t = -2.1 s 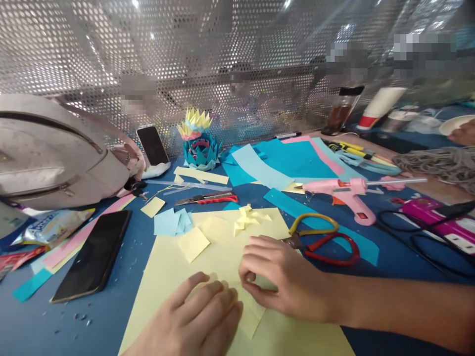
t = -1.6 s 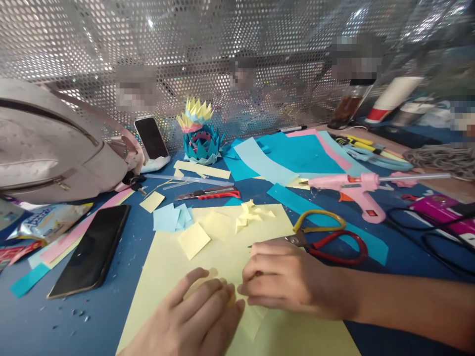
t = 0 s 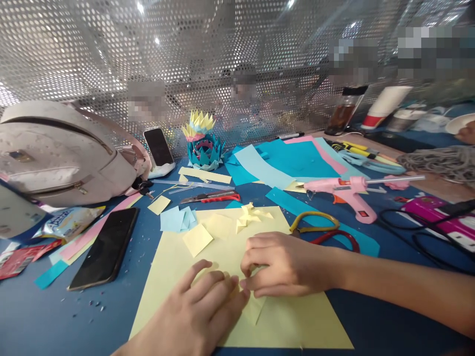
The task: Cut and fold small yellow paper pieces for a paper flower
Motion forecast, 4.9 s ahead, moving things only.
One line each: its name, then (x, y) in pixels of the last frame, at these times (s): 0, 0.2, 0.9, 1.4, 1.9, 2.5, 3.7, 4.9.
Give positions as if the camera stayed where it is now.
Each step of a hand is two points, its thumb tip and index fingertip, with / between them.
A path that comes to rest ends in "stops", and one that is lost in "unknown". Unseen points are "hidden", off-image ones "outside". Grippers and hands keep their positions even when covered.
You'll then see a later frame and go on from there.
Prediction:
small folded yellow paper square: (251, 304) (251, 302) (251, 299) (255, 298) (247, 290) (246, 285) (248, 287) (240, 288)
left hand: (230, 315)/(247, 292) (233, 315)/(248, 291) (232, 326)/(250, 294) (230, 304)/(244, 291) (233, 305)/(240, 300) (225, 305)/(236, 284) (222, 305)/(243, 281) (222, 297)/(239, 282)
right hand: (253, 294)/(250, 291) (255, 292)/(250, 289) (265, 291)/(280, 290) (269, 307)/(259, 297) (262, 297)/(253, 286) (256, 284)/(250, 277) (255, 282)/(256, 277) (259, 290)/(262, 287)

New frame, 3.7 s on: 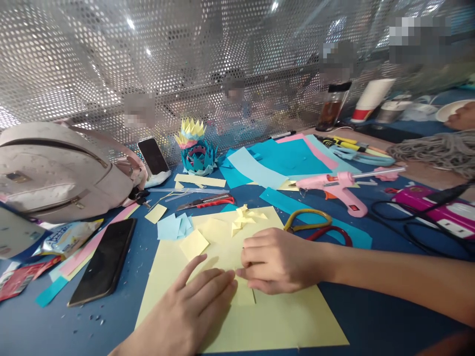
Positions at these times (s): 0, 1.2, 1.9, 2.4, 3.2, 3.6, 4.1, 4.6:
small folded yellow paper square: (242, 290) (233, 291) (229, 284) (228, 286) (235, 294) (234, 292) (236, 296) (237, 300)
left hand: (216, 309)/(238, 283) (216, 301)/(233, 285) (210, 300)/(233, 284) (204, 301)/(237, 287) (220, 301)/(236, 290) (231, 313)/(241, 307) (226, 323)/(239, 312) (223, 312)/(234, 310)
right hand: (247, 284)/(251, 278) (249, 292)/(256, 288) (239, 288)/(243, 283) (234, 294)/(238, 283) (233, 286)/(235, 274) (234, 297)/(222, 273) (234, 287)/(226, 280) (236, 288)/(237, 291)

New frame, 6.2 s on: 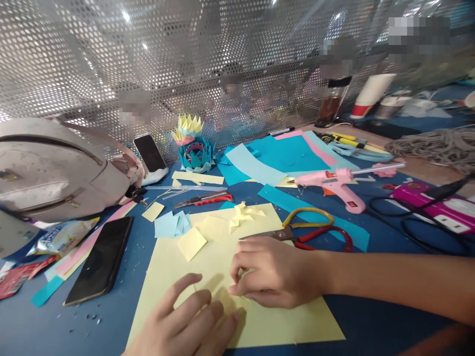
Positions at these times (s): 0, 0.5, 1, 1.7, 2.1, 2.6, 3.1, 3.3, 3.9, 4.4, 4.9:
left hand: (225, 314)/(232, 311) (220, 315)/(235, 300) (215, 318)/(238, 297) (219, 325)/(240, 304) (225, 312)/(235, 299) (226, 315)/(231, 304) (226, 316)/(232, 307) (225, 314)/(230, 306) (224, 319)/(232, 311) (224, 315)/(235, 313) (225, 309)/(234, 306)
right hand: (243, 295)/(235, 295) (244, 292)/(241, 289) (240, 294)/(234, 284) (238, 278)/(229, 272) (235, 303)/(225, 279) (238, 306)/(220, 275) (238, 307)/(219, 278) (238, 305)/(220, 277) (236, 290)/(232, 289) (234, 297)/(234, 293) (238, 285)/(236, 291)

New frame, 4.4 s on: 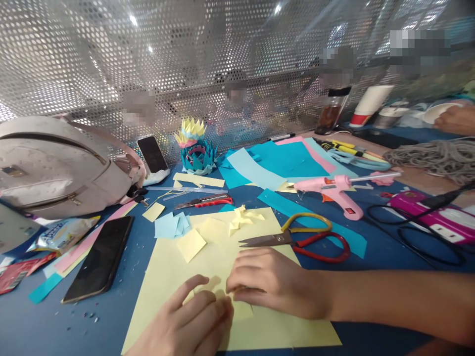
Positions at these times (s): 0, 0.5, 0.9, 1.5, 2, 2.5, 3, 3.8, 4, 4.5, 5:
small folded yellow paper square: (237, 306) (237, 302) (238, 302) (240, 302) (236, 301) (232, 303) (237, 304) (239, 295) (239, 298) (240, 302) (238, 303)
left hand: (223, 316)/(233, 315) (224, 310)/(232, 308) (221, 311)/(234, 307) (220, 315)/(235, 299) (222, 311)/(238, 296) (219, 316)/(237, 296) (223, 324)/(237, 299) (221, 318)/(233, 309) (217, 321)/(234, 303) (216, 324)/(236, 312) (222, 318)/(233, 310)
right hand: (233, 299)/(233, 295) (237, 287)/(234, 293) (240, 294)/(236, 297) (249, 304)/(246, 301) (249, 297)/(249, 299) (248, 294)/(235, 298) (258, 301)/(254, 312) (252, 304)/(242, 294) (239, 284)/(243, 293) (236, 287)/(251, 293) (252, 346)/(253, 323)

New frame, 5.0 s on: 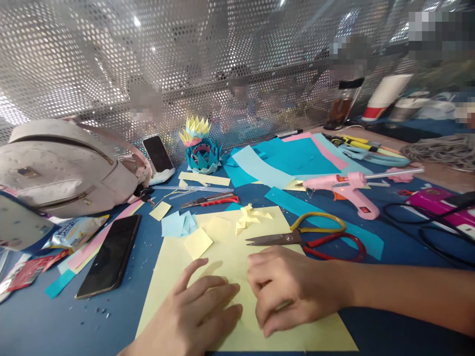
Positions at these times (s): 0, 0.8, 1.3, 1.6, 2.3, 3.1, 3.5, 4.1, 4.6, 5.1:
small folded yellow paper square: (247, 305) (250, 301) (247, 301) (248, 298) (249, 298) (243, 292) (249, 296) (251, 286) (243, 277) (248, 287)
left hand: (230, 319)/(241, 311) (237, 319)/(251, 305) (236, 318)/(251, 305) (232, 317)/(251, 304) (227, 319)/(251, 304) (232, 318)/(258, 297) (233, 319)/(255, 303) (228, 325)/(255, 305) (209, 304)/(239, 286) (204, 305)/(240, 287)
right hand: (262, 350)/(262, 325) (245, 283)/(256, 284) (254, 316)/(249, 297) (258, 308)/(252, 291) (251, 292)/(249, 282) (245, 310)/(254, 280) (248, 274)/(255, 278) (251, 263)/(247, 263) (250, 271)/(255, 278) (249, 281)/(265, 285)

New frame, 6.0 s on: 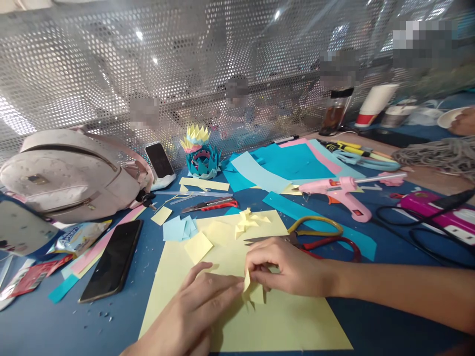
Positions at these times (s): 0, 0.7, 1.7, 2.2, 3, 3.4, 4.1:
small folded yellow paper square: (252, 287) (252, 289) (264, 308) (256, 294) (242, 273) (248, 286) (245, 291)
left hand: (212, 314)/(245, 288) (222, 327)/(247, 292) (230, 341)/(257, 316) (223, 345)/(252, 304) (208, 312)/(236, 287) outside/(246, 303) (214, 321)/(246, 297)
right hand: (246, 275)/(255, 285) (247, 271)/(258, 285) (246, 288)/(259, 294) (242, 274)/(260, 279) (251, 257)/(266, 282) (245, 285)/(273, 282) (249, 294)/(274, 293)

